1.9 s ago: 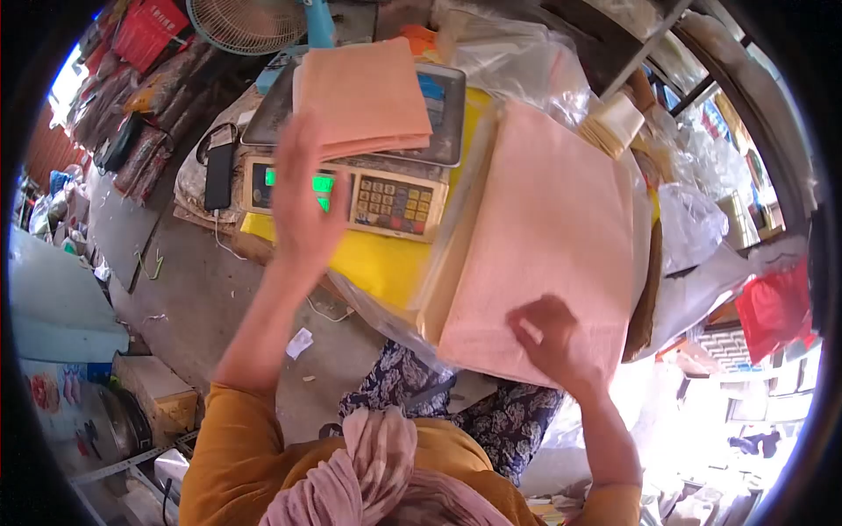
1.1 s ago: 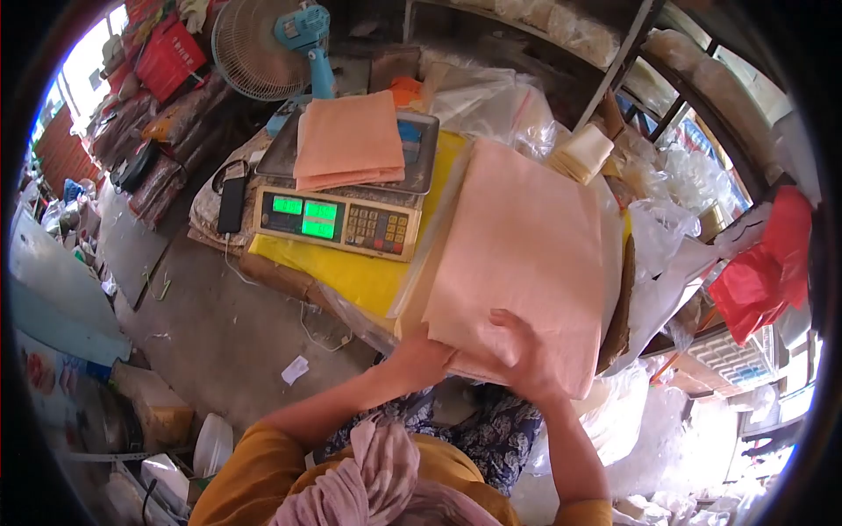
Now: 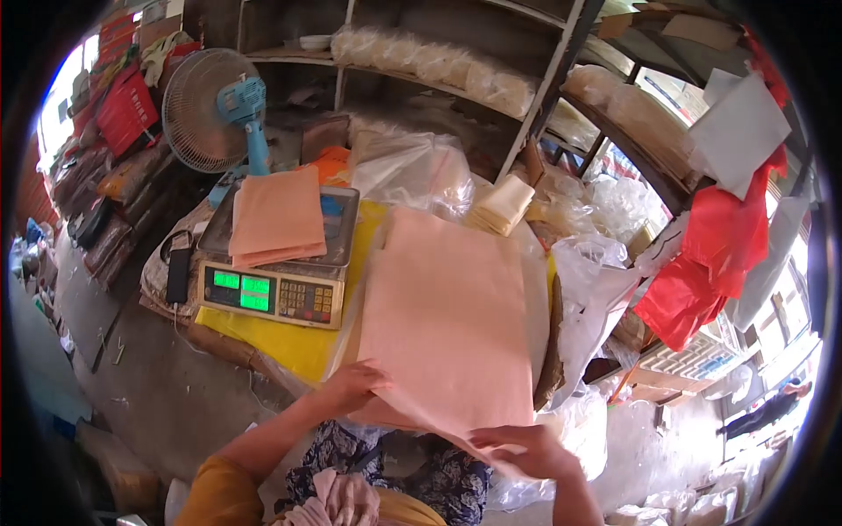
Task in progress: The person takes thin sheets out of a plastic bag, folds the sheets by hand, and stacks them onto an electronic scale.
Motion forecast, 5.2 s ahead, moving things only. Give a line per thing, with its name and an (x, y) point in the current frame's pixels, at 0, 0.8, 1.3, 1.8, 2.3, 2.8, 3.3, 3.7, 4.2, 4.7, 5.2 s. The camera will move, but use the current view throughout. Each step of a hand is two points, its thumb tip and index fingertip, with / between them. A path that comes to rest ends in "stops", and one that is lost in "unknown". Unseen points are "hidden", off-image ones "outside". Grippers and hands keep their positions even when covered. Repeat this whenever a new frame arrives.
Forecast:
peach thin sheet: (450, 322) (448, 325) (442, 328) (461, 348) (466, 337) (367, 199) (281, 212) (281, 209) (282, 191) (284, 212) (270, 212)
left hand: (378, 389)/(390, 370) (407, 385)/(404, 348) (380, 362)/(379, 331) (398, 359)/(390, 329) (439, 383)/(441, 344) (310, 237)/(309, 204) (249, 216)/(250, 202) (250, 212)/(251, 201) (252, 198)/(256, 182) (253, 216)/(241, 196) (232, 232)/(214, 204)
right hand: (503, 445)/(489, 429) (506, 361)/(518, 340) (446, 371)/(446, 340) (502, 390)/(503, 390) (495, 367)/(512, 338) (522, 359)/(527, 345) (518, 368)/(527, 350) (505, 353)/(510, 337) (312, 189)/(319, 188) (318, 202)/(321, 194) (359, 261)/(359, 254)

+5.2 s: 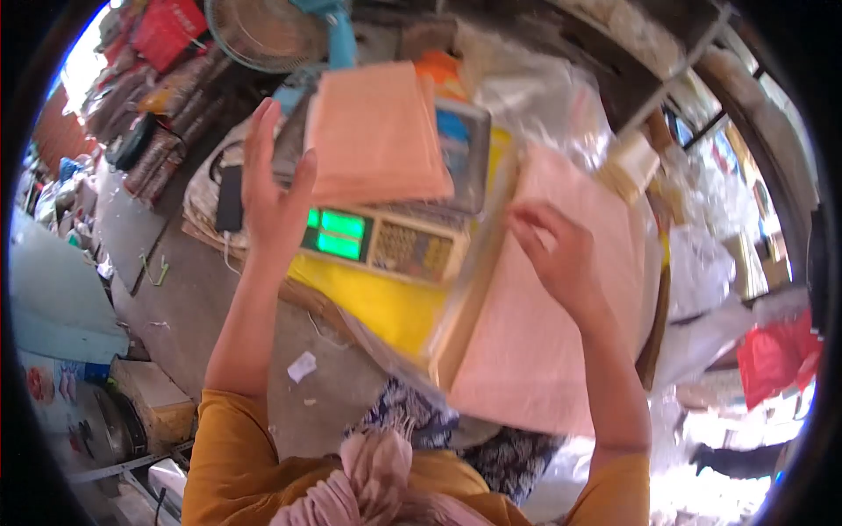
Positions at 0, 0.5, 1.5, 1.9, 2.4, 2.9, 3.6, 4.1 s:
peach thin sheet: (553, 302) (553, 302) (586, 302) (598, 305) (779, 274) (578, 323) (572, 324) (588, 340)
left hand: (316, 160)/(286, 116) (445, 378)/(455, 360) (516, 400)/(531, 371) (507, 379)/(520, 341) (522, 403)/(540, 368) (490, 377)/(505, 378) (514, 381)/(530, 348) (514, 373)/(540, 353)
right hand: (515, 229)/(512, 216) (492, 411)/(499, 403) (616, 385)/(622, 362) (651, 412)/(647, 392) (784, 414)/(792, 397) (590, 465)/(595, 443) (630, 378)/(646, 360) (573, 396)/(584, 360)

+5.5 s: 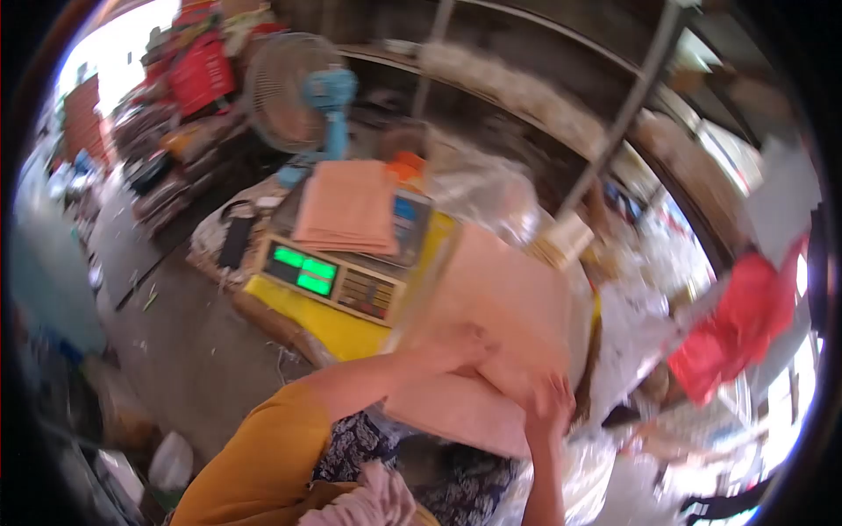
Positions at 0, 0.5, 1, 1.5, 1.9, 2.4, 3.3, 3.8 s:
peach thin sheet: (513, 345) (495, 263) (344, 186) (352, 200) stops
peach thin sheet: hidden (487, 332) (487, 332) (487, 332) (487, 332) (487, 332) (559, 290) (507, 337)
left hand: (476, 370)/(491, 342) (443, 310)/(435, 264) (297, 205)/(294, 189) (311, 245)/(298, 214) (379, 384)/(383, 358) (380, 390)/(386, 382) (451, 405)/(457, 371) (422, 385)/(437, 367)
right hand: (529, 398)/(539, 384) (512, 307)/(525, 286) (378, 179)/(383, 165) (430, 279)/(429, 268) (429, 421)/(434, 408) (429, 413)/(434, 408) (597, 372)/(597, 333) (524, 462)/(511, 437)

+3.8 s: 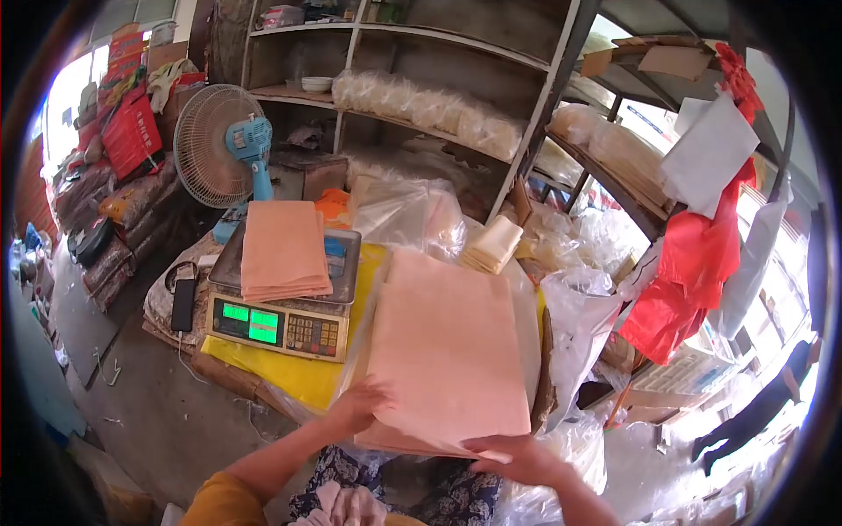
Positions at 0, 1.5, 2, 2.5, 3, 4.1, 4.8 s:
peach thin sheet: (450, 348) (437, 360) (457, 364) (454, 371) (415, 357) (286, 248) (286, 248)
left hand: (383, 410)/(392, 390) (367, 363)/(347, 329) (406, 373)/(393, 348) (438, 399)/(440, 368) (386, 394)/(367, 345) (324, 389)/(318, 362) (344, 419)/(347, 409)
right hand: (498, 459)/(476, 439) (473, 402)/(466, 380) (499, 408)/(498, 414) (481, 380)/(490, 351) (458, 421)/(461, 401) (394, 443)/(396, 432) (396, 439)/(395, 434)

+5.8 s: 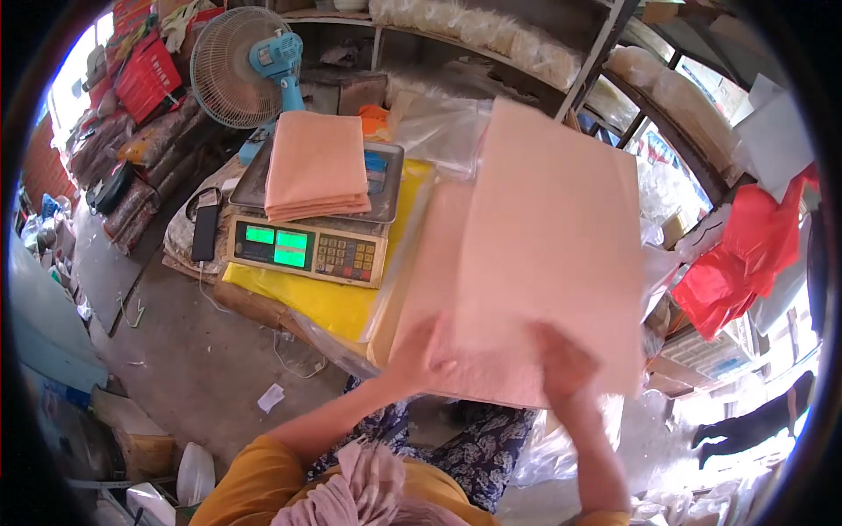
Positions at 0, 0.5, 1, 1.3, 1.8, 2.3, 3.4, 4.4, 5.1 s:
peach thin sheet: (553, 250) (501, 296) (493, 294) (491, 288) (466, 342) (507, 309) (421, 124) hidden (317, 164)
left hand: (448, 358)/(446, 319) (406, 316)/(407, 312) (452, 340)/(456, 306) (425, 326)/(433, 297) (406, 299)/(390, 266) (468, 338)/(471, 299) (333, 234)/(329, 174) unknown
right hand: (555, 357)/(544, 332) (571, 390)/(567, 376) (557, 345)/(571, 326) (515, 348)/(526, 317) (524, 380)/(519, 362) (534, 347)/(545, 331) (476, 139)/(515, 110) (348, 168)/(354, 145) unknown

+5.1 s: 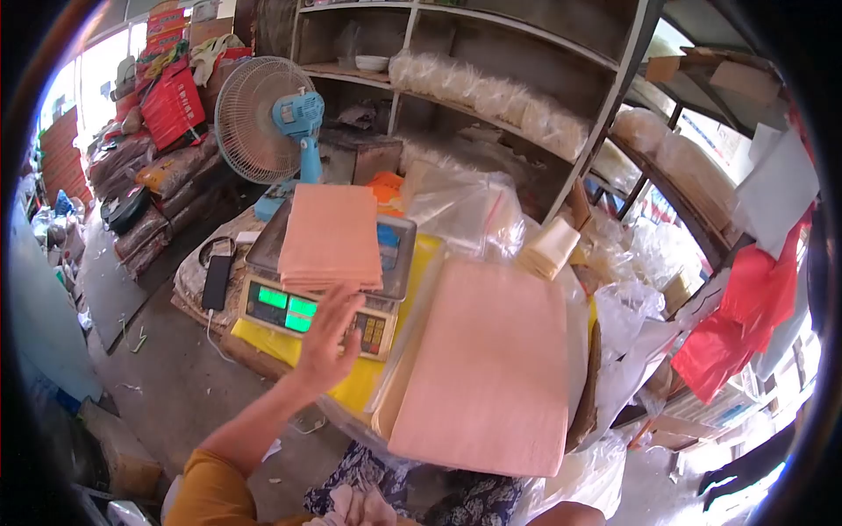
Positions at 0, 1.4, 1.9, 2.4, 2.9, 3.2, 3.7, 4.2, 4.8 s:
peach thin sheet: (489, 362) (489, 367) (541, 301) (491, 394) (496, 387) (495, 386) (480, 393) (484, 392) (482, 385)

